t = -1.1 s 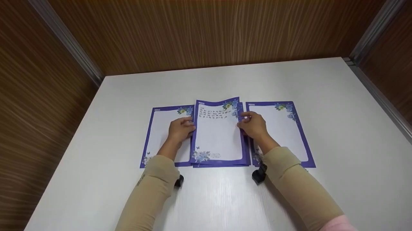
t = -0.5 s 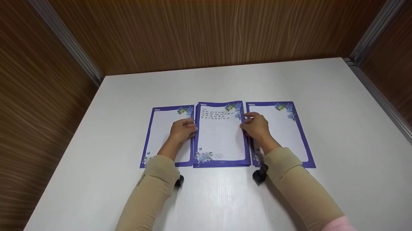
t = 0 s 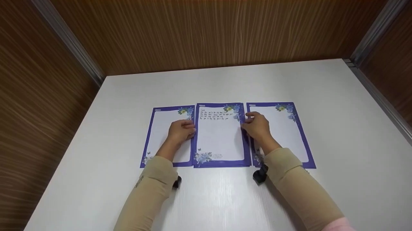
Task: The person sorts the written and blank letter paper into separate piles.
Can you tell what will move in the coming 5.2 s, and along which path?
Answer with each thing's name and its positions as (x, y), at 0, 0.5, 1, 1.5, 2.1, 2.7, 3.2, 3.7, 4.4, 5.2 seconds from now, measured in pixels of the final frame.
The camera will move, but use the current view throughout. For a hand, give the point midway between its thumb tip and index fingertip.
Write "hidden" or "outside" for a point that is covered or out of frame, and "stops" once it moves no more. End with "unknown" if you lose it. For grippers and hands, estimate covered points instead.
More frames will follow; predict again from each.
left hand: (197, 124) (197, 124) (189, 122) (175, 119) (162, 123) (159, 131) (157, 136) (157, 137) (157, 137) (151, 132)
right hand: (248, 118) (243, 117) (229, 115) (210, 116) (193, 123) (190, 130) (189, 134) (188, 135) (188, 135) (189, 125)

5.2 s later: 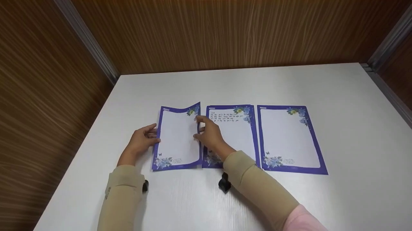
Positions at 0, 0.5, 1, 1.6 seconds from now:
blank letter paper with purple floral border: (178, 137) (177, 133) (183, 128) (205, 123)
left hand: (161, 131) (160, 127) (165, 123) (185, 119)
right hand: (199, 125) (202, 122) (210, 120) (231, 116)

